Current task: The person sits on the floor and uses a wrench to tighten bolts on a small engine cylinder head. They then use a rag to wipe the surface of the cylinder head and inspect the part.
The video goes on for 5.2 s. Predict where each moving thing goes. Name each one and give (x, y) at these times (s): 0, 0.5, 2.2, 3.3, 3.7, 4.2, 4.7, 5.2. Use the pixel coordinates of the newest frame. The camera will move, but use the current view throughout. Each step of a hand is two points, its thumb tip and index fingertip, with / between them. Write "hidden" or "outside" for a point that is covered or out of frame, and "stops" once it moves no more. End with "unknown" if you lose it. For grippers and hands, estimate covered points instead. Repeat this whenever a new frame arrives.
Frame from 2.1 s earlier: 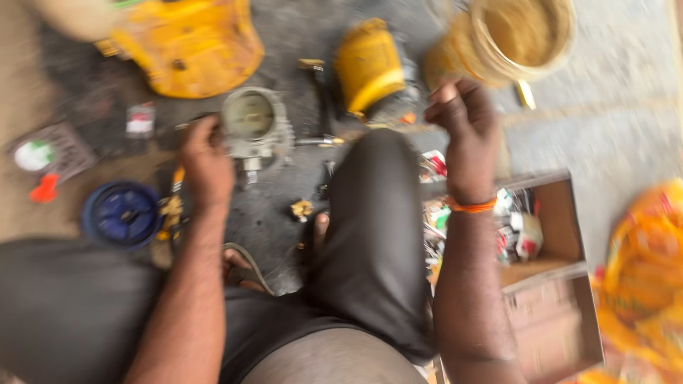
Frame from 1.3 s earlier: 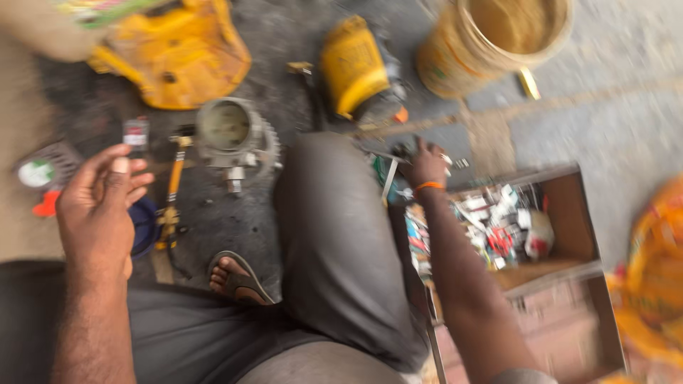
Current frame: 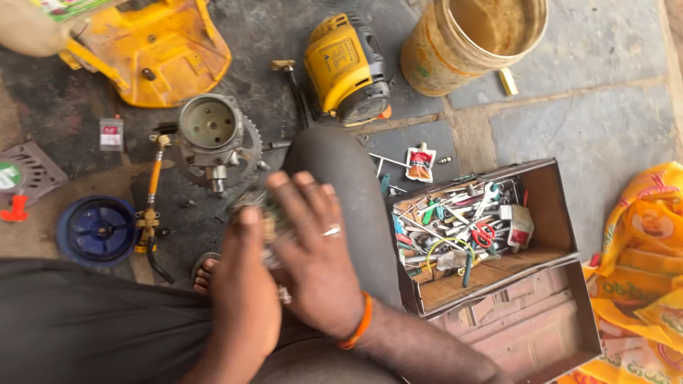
dirty crumpled rag: (261, 219) (159, 235) (214, 253) stops
T-handle socket wrench: (380, 167) (380, 167) hidden (339, 93) (296, 87) (249, 86) (254, 74) (205, 98)
grey metal cylinder head: (211, 133) (211, 133) (211, 133) (229, 121) stops
left hand: (246, 213)/(267, 200) (104, 208)/(149, 212) (121, 215)/(33, 189) (253, 162)/(194, 117) (255, 161)/(195, 114) (252, 165)/(194, 118) (254, 161)/(192, 120) (255, 162)/(198, 122)
right hand: (270, 260)/(269, 223) (353, 221)/(348, 196) (574, 186)/(546, 170) (387, 7)/(328, 87) outside/(265, 25) (93, 8)/outside (109, 43)/(117, 33) outside/(73, 65)

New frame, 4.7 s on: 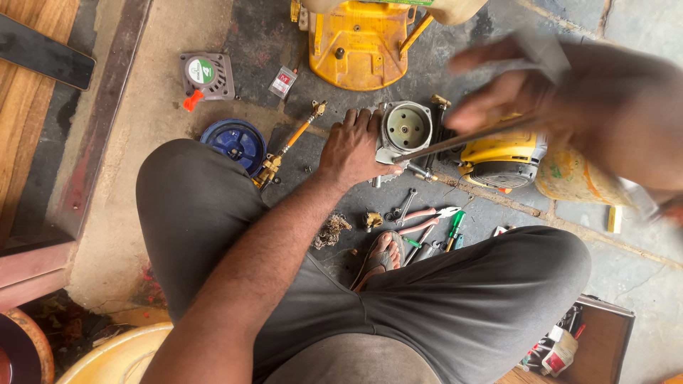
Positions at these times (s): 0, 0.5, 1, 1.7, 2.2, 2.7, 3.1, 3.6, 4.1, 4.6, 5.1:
T-handle socket wrench: (496, 128) (498, 139) (508, 142) (507, 129) (501, 119) (527, 143) (489, 128) (461, 129) (467, 123) (475, 129) (483, 126)
left hand: (398, 174)/(371, 116) (398, 175)/(373, 119) (397, 175)/(374, 121) (405, 168)/(372, 123) (409, 166)/(371, 123) (403, 171)/(374, 108) (404, 168)/(372, 109) (404, 168)/(371, 109) (403, 168)/(372, 104) (401, 172)/(374, 111) (406, 162)/(371, 111)
right hand: (504, 88)/(469, 66) (652, 147)/(526, 110) (506, 222)/(532, 84) (563, 46)/(576, 79) (583, 2)/(594, 48) outside/(623, 129) (676, 70)/(558, 129) (514, 59)/(528, 4) (510, 6)/(418, 88) (462, 142)/(508, 51) (538, 53)/(547, 89)

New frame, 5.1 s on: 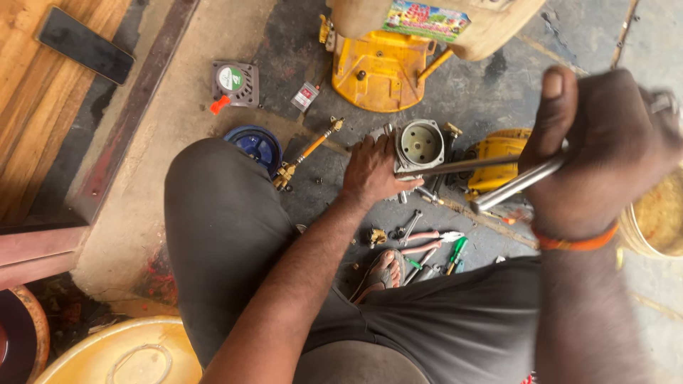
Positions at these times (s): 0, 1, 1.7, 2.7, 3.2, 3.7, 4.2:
T-handle socket wrench: (502, 161) (514, 147) (477, 148) (461, 143) (481, 140) (469, 146) (488, 148)
grey metal cylinder head: (414, 150) (412, 150) (414, 152) (414, 152) (415, 149) (420, 156) (426, 163)
left hand: (419, 185)/(390, 133) (418, 190)/(384, 135) (418, 188)/(382, 135) (420, 187)/(383, 133) (418, 186)/(385, 137) (398, 198)/(396, 135) (400, 211)/(420, 148)
right hand: (558, 102)/(564, 134) outside/(599, 146) (577, 87)/(530, 82) (530, 105)/(447, 88) (635, 94)/(619, 2) (477, 173)/(472, 88) (477, 198)/(513, 126)

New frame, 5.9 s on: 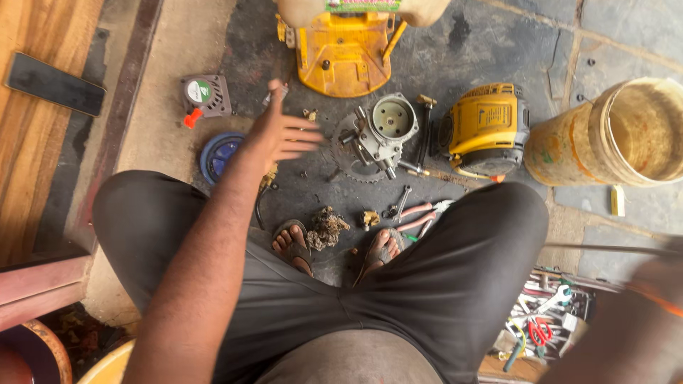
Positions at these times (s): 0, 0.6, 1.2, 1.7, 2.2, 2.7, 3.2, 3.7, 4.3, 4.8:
dirty crumpled rag: (327, 227) (330, 219) (361, 197) (406, 163) (419, 182) (348, 188) (343, 210) (339, 228) stops
T-handle socket wrench: (608, 249) (520, 228) (456, 213) (465, 226) stops
left hand: (271, 83)/(315, 126) (333, 216)/(325, 197) (341, 236)/(338, 230) (396, 165)/(406, 168) (401, 168)/(415, 169) (367, 188)/(359, 199) (364, 203)/(338, 196) (352, 194)/(340, 175) (272, 188)/(183, 157) (263, 182)/(179, 154)
right hand: outside (517, 229)/(489, 218) (543, 224)/(528, 218) (410, 190)/(419, 152) (404, 199)/(404, 182) (404, 177)/(401, 186) (393, 210)/(435, 201) (385, 205)/(410, 201) (393, 211)/(404, 208) (387, 209)/(402, 213)

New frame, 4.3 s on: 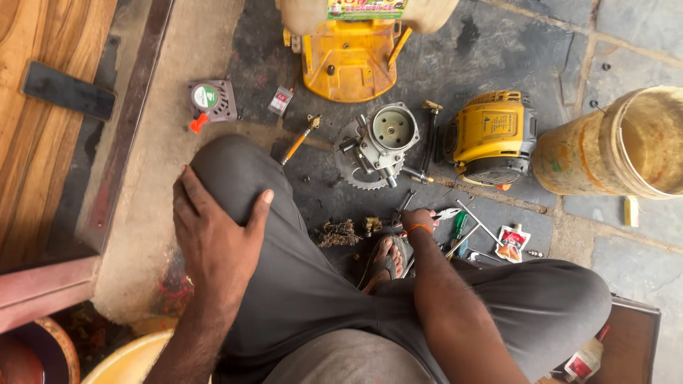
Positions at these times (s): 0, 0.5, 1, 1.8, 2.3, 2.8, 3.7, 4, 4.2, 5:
small steel spanner: (407, 201) (409, 202) (411, 199) (415, 202) (465, 195) (431, 191) (353, 194) (363, 196) (378, 203) (371, 198)
grey metal cylinder head: (386, 138) (386, 138) (386, 138) (386, 138) (396, 148) (391, 155) (397, 152) stops
left hand: (270, 196)/(183, 166) (261, 191)/(180, 163) (256, 191)/(176, 164) (415, 155)/(369, 90) (393, 171)/(402, 103) (367, 171)/(390, 109) (378, 170)/(359, 115) (372, 184)/(373, 113) (371, 186)/(387, 110) (371, 189)/(361, 135)
right hand: (395, 217)/(406, 215) (389, 215)/(404, 220) (387, 213)/(402, 218) (415, 190)/(411, 195) (442, 196)/(436, 192) (425, 193)/(418, 194) (391, 185)/(379, 189) (401, 193)/(389, 195) (410, 184)/(397, 187) (405, 182)/(396, 190)

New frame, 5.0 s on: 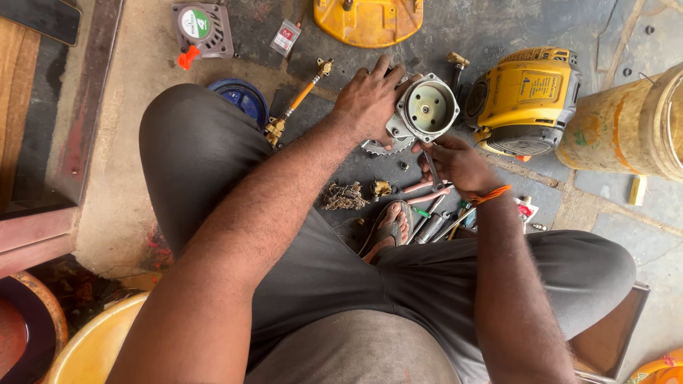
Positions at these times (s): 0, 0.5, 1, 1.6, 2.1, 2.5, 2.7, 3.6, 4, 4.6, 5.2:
small steel spanner: (431, 166) (420, 150) (450, 158) (450, 146) (410, 149) (436, 164) (446, 165) (425, 158) (437, 170) (422, 163) (419, 152)
left hand: (386, 149)/(379, 85) (394, 135)/(403, 80) (398, 152)/(409, 77) (396, 152)/(403, 84) (390, 125)/(409, 78) (398, 149)/(408, 79) (400, 150)/(409, 78) (396, 152)/(414, 85) (402, 152)/(413, 85) (403, 142)/(415, 84) (404, 141)/(407, 84)
right hand: (428, 144)/(415, 152) (418, 145)/(411, 149) (443, 141)/(434, 147) (439, 142)/(438, 150) (422, 144)/(414, 150) (433, 149)/(420, 156) (438, 143)/(424, 150) (427, 148)/(421, 154) (431, 146)/(420, 152) (426, 149)/(423, 153) (425, 141)/(417, 148)

